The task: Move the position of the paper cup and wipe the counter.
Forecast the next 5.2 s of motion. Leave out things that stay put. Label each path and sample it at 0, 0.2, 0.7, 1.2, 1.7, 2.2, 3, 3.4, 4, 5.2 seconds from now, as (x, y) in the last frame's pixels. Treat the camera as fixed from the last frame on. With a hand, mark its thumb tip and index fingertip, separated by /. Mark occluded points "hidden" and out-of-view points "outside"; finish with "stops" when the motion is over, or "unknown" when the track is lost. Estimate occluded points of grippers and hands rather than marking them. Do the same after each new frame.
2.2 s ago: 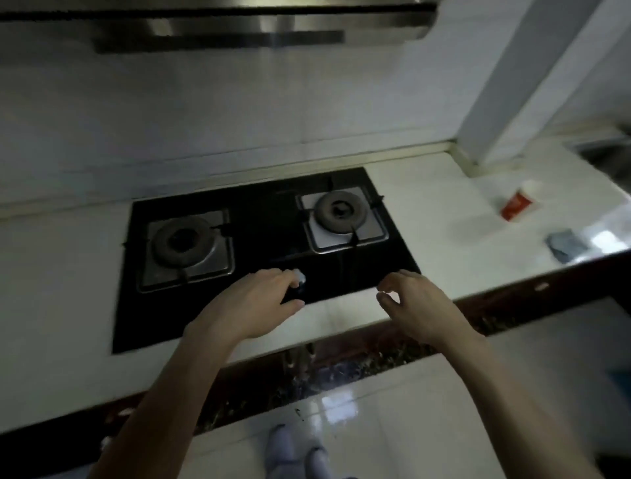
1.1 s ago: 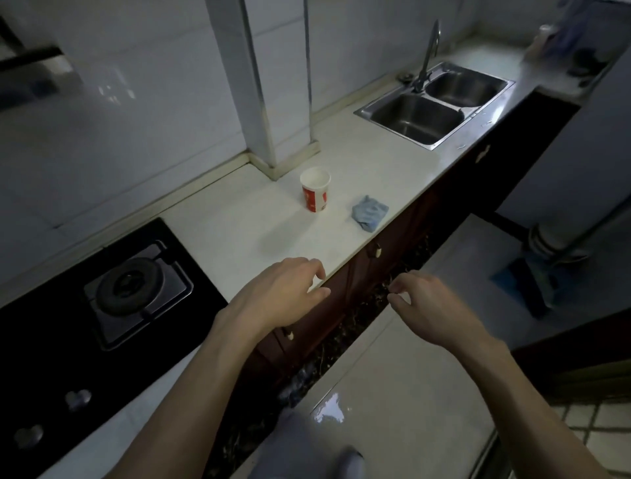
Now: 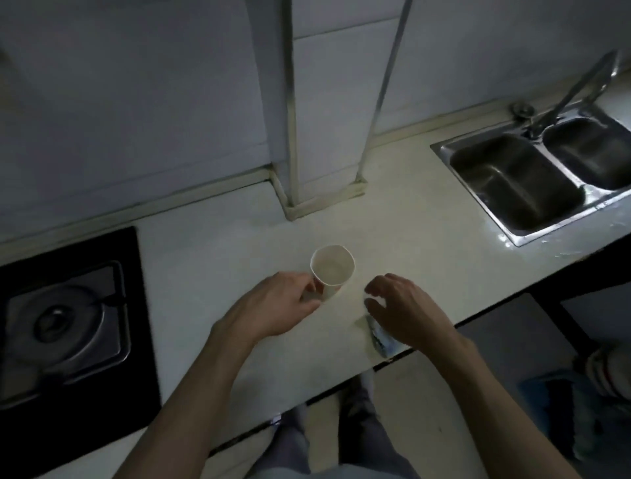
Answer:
white and red paper cup: (331, 271) (331, 271) (326, 272) (288, 238) (242, 184) (246, 186) stops
blue cleaning cloth: (385, 338) (385, 338) (385, 338) (385, 338) hidden hidden (389, 324) (393, 323) (401, 330) (373, 243)
left hand: (320, 299)/(315, 289) (312, 288)/(300, 280) (318, 282)/(317, 271) (271, 256)/(272, 240) (230, 196)/(229, 183) (224, 201)/(231, 196) (356, 342)/(358, 336) (382, 401)/(368, 360) (393, 389)/(379, 365) (373, 287)/(353, 264)
right hand: (365, 293)/(364, 283) (355, 287)/(354, 252) (326, 291)/(330, 237) (283, 256)/(284, 207) (237, 196)/(243, 153) (243, 192)/(248, 158) (386, 338)/(387, 327) (403, 369)/(384, 328) (415, 375)/(393, 338) (378, 275)/(362, 243)

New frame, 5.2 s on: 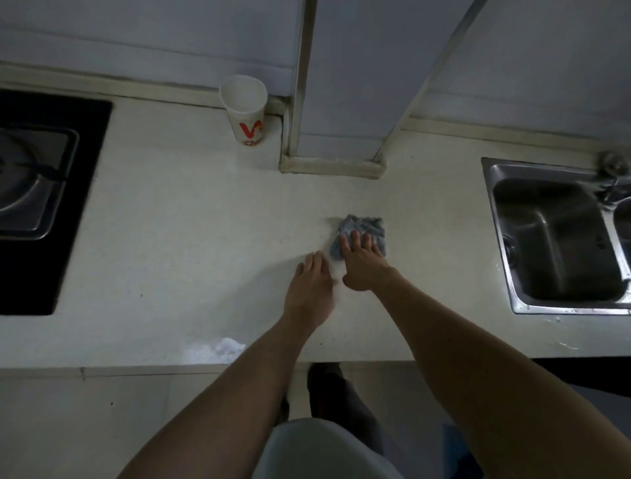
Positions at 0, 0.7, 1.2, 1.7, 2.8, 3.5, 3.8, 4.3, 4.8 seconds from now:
blue cleaning cloth: (359, 237) (371, 185) (403, 301) (438, 367) (420, 174) (412, 133) (456, 140) (491, 154) (497, 180)
left hand: (330, 284)/(322, 249) (326, 277)/(319, 250) (364, 351)/(358, 332) (381, 387)/(376, 371) (413, 246)/(402, 221) (409, 251)/(400, 222) (410, 252)/(400, 224) (409, 255)/(401, 223) (406, 257)/(401, 227)
right hand: (345, 274)/(346, 231) (354, 222)/(347, 185) (380, 334)/(369, 286) (415, 389)/(400, 342) (399, 210)/(386, 175) (393, 170)/(382, 139) (437, 172)/(432, 142) (458, 181)/(464, 153) (475, 210)/(465, 178)

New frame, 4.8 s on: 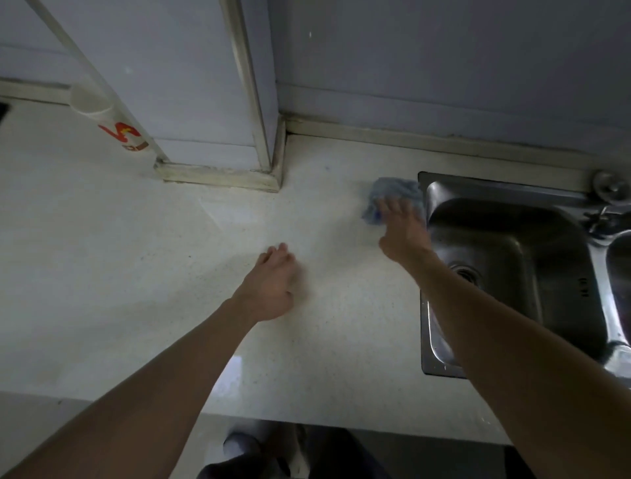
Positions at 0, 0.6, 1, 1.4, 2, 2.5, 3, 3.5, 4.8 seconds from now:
blue cleaning cloth: (394, 201) (327, 207) (372, 234) (369, 248) (401, 277) (344, 345) (403, 423) (350, 375) (277, 398)
left hand: (284, 289)/(290, 251) (308, 338)/(314, 306) (291, 358)/(297, 323) (293, 380)/(294, 346) (284, 404)/(292, 373) (278, 442)/(291, 404) (275, 436)/(291, 393) (269, 425)/(281, 403) (204, 448)/(217, 435)
right hand: (391, 235)/(380, 196) (315, 239)/(309, 203) (387, 271)/(360, 241) (342, 269)/(358, 234) (397, 315)/(385, 273) (362, 396)/(334, 352) (363, 452)/(390, 406) (338, 425)/(335, 373) (255, 448)/(260, 388)

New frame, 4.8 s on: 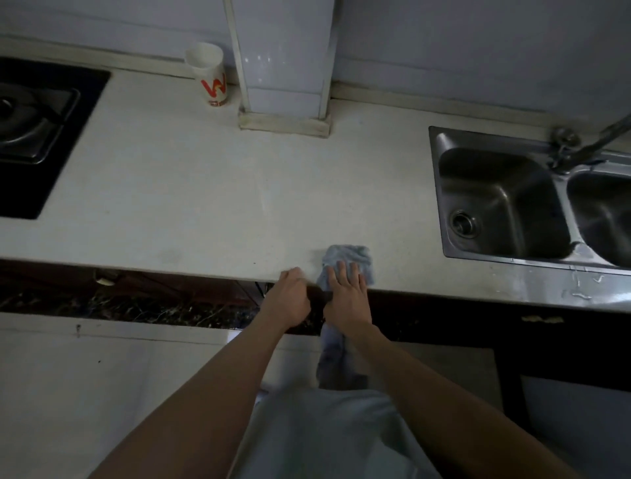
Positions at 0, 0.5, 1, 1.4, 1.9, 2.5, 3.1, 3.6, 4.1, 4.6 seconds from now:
blue cleaning cloth: (346, 267) (298, 267) (235, 208) (228, 147) (216, 118) (199, 152) (168, 253) (138, 217) (170, 124) (180, 80)
left hand: (300, 294)/(305, 293) (235, 307)/(237, 299) (198, 261)/(203, 243) (184, 214)/(187, 195) (176, 214)/(182, 190) (140, 238)/(152, 225) (98, 265)/(109, 252) (90, 240)/(101, 236) (112, 185)/(127, 167) (124, 184)/(130, 160)
right hand: (333, 301)/(332, 262) (282, 301)/(285, 264) (223, 242)/(221, 206) (216, 176)/(215, 147) (200, 142)/(208, 114) (186, 188)/(190, 153) (136, 288)/(162, 253) (107, 249)/(127, 212) (157, 149)/(162, 120) (166, 99)/(174, 77)

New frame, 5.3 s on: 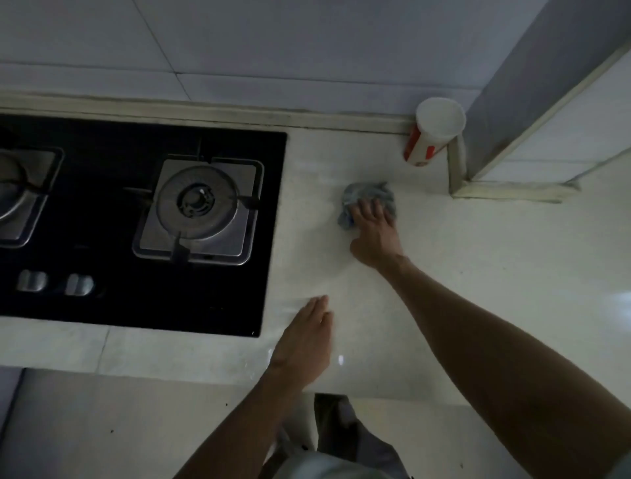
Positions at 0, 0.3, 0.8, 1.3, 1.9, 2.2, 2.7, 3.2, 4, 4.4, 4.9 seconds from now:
blue cleaning cloth: (368, 203) (371, 296) (310, 379) (315, 324) (341, 170) (340, 141) (304, 138) (292, 242) (276, 366) (406, 359) (617, 373)
left hand: (327, 331)/(332, 306) (302, 382)/(310, 347) (257, 455)/(255, 413) (269, 396)/(275, 370) (297, 302)/(296, 270) (297, 317)/(295, 283) (293, 300)/(297, 264) (260, 365)/(269, 352) (235, 411)/(247, 385) (352, 403)/(359, 385) (459, 408)/(460, 368)
right hand: (358, 239)/(353, 198) (359, 334)/(354, 290) (282, 418)/(296, 364) (298, 360)/(300, 314) (327, 199)/(327, 168) (320, 158)/(330, 134) (288, 161)/(293, 135) (277, 286)/(277, 242) (272, 408)/(258, 363) (410, 405)/(389, 360) (585, 397)/(599, 363)

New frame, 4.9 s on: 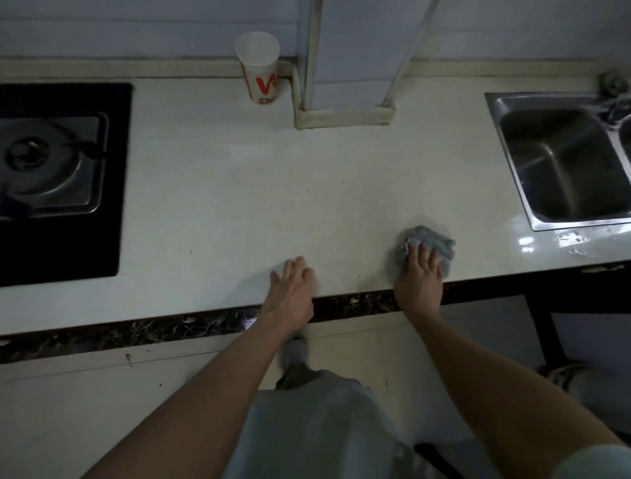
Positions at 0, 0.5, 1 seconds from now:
blue cleaning cloth: (427, 250) (306, 178) (353, 226)
right hand: (408, 274)/(417, 246) (298, 211)/(294, 176) (362, 245)/(345, 233)

